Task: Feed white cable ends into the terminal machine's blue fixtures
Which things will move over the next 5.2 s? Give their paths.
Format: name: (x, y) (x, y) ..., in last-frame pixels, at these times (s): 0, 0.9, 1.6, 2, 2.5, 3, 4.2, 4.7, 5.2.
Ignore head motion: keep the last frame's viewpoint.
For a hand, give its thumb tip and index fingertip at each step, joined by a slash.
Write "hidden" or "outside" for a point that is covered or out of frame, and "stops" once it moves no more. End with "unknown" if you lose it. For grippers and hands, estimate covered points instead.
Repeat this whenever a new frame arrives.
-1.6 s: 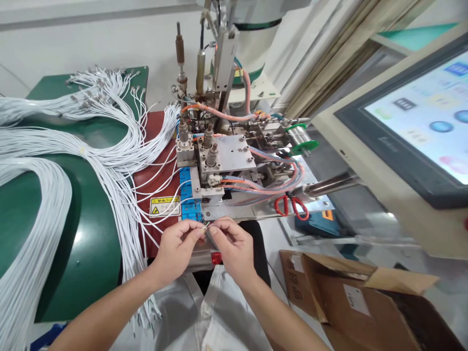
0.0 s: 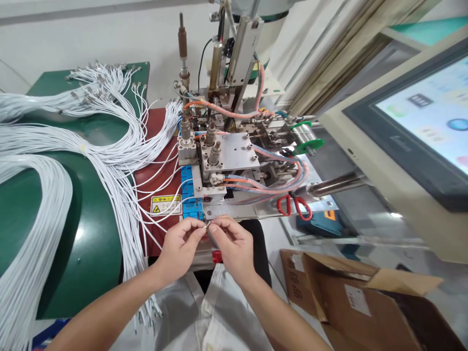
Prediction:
white cable: (201, 227) (200, 234) (199, 227) (194, 218) (193, 218) (191, 214) (186, 199) stops
left hand: (204, 228)/(206, 231) (202, 235)/(205, 241) (198, 227)/(204, 226) (187, 219)/(193, 220) (185, 217)/(191, 220) (183, 226)/(192, 221) (202, 230)/(210, 222) (200, 225)/(205, 231) (198, 224)/(203, 224)
right hand: (212, 225)/(210, 228) (209, 231)/(211, 239) (210, 224)/(209, 229) (210, 218)/(208, 223) (208, 212)/(208, 222) (218, 205)/(216, 219) (217, 222)/(212, 224) (212, 223)/(209, 227) (208, 223)/(207, 227)

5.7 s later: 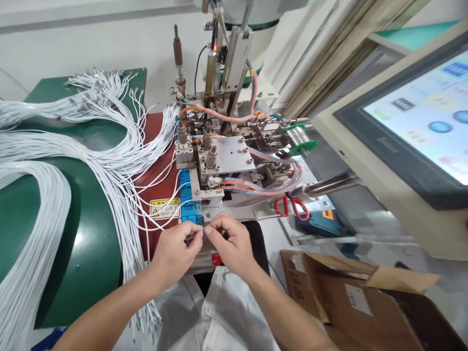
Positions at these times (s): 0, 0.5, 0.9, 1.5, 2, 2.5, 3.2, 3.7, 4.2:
white cable: (198, 231) (198, 228) (192, 222) (191, 222) (191, 221) (185, 203) stops
white cable: hidden hidden hidden hidden hidden (151, 233) (204, 235) (201, 233) (200, 228)
left hand: (199, 233)/(202, 237) (199, 230)/(204, 232) (183, 222)/(189, 224) (181, 221)/(187, 224) (182, 226)/(188, 226) (154, 275)/(149, 284) (205, 237)/(213, 233) (203, 234)/(209, 232) (201, 231)/(204, 232)
right hand: (209, 227)/(210, 237) (209, 225)/(208, 231) (209, 219)/(207, 225) (207, 214)/(207, 225) (210, 210)/(212, 224) (232, 215)/(226, 226) (218, 230)/(213, 232) (214, 231)/(211, 235) (210, 230)/(210, 234)

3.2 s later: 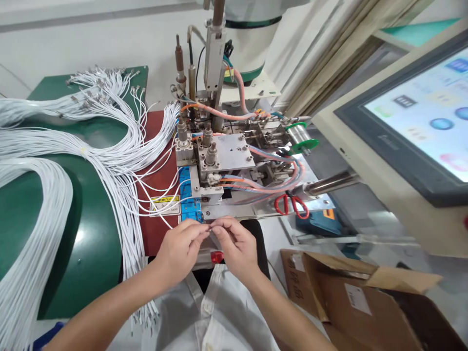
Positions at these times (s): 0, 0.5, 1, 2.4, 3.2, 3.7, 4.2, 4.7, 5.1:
white cable: (203, 231) (200, 230) (199, 225) (195, 225) (192, 219) (192, 218) (184, 200) stops
white cable: hidden hidden hidden hidden hidden hidden hidden (190, 257) (201, 232)
left hand: (204, 233)/(212, 229) (202, 231)/(208, 229) (200, 228)/(203, 229) (193, 227)/(199, 222) (184, 219)/(191, 221) (182, 223)/(188, 221) unknown
right hand: (217, 227)/(212, 229) (212, 228)/(210, 232) (209, 226)/(209, 231) (208, 221)/(207, 226) (207, 211)/(208, 221) (208, 208)/(211, 221) (230, 215)/(225, 228) (230, 225)/(225, 235) (217, 229)/(212, 225)

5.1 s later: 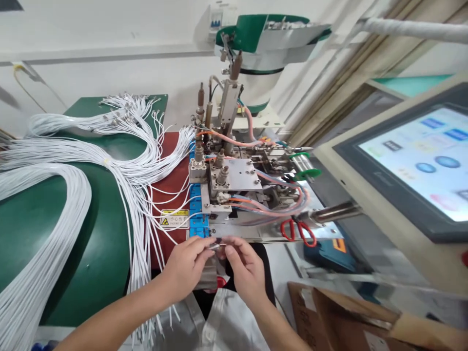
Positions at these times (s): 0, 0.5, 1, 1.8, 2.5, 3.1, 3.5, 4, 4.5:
white cable: (211, 247) (213, 246) (208, 240) (207, 238) (204, 242) (206, 236) (207, 238) (207, 236) (201, 232)
left hand: (209, 248)/(217, 239) (211, 250)/(217, 250) (208, 245)/(212, 247) (205, 241)/(206, 244) (203, 244)/(208, 250) (205, 240)/(202, 239) (207, 242)/(209, 237) (206, 241)/(210, 238) (194, 235)/(199, 236)
right hand: (227, 245)/(222, 241) (223, 242)/(220, 249) (217, 242)/(214, 246) (214, 239)/(211, 245) (214, 242)/(212, 248) (213, 239)/(210, 244) (214, 239)/(213, 244) (214, 237)/(213, 243) (216, 233)/(215, 240)

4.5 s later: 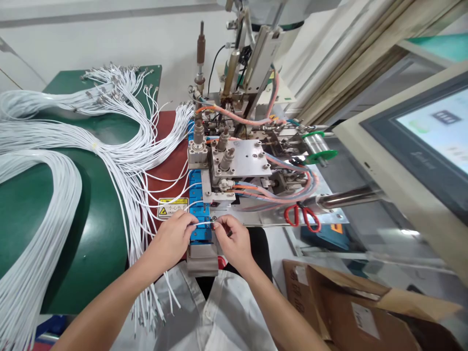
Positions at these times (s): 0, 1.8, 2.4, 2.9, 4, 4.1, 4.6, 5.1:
white cable: (200, 223) (194, 203) stops
white cable: hidden (204, 253) (214, 235) (211, 234) (208, 230) (209, 231) (203, 223) (200, 222)
left hand: (193, 225)/(198, 226) (195, 253)/(197, 256) (212, 239)/(218, 231) (210, 235)/(214, 241) (209, 233)/(210, 224) (210, 235)/(211, 221) (195, 227)/(200, 229) (191, 224)/(197, 226)
right hand: (216, 222)/(216, 229) (241, 230)/(230, 237) (228, 236)/(224, 233) (221, 233)/(219, 238) (219, 230)/(216, 235) (219, 230)/(216, 235) (217, 222)/(215, 228) (216, 219)/(213, 225)

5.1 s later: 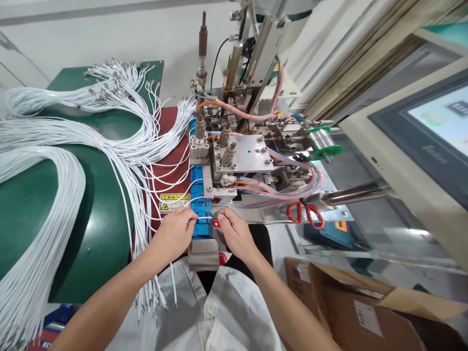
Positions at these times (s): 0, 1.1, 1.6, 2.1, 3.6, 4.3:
white cable: (201, 217) (201, 218) (200, 219) (195, 198) stops
white cable: hidden hidden hidden (168, 240) (213, 226) (211, 226)
left hand: (192, 219)/(199, 221) (190, 219)/(198, 221) (192, 220)/(197, 222) (172, 276)/(180, 284) (214, 227)/(219, 231) (215, 228)/(215, 230)
right hand: (217, 214)/(214, 221) (217, 211)/(216, 219) (215, 209)/(219, 225) (248, 211)/(239, 224) (228, 225)/(224, 225) (222, 224)/(219, 229)

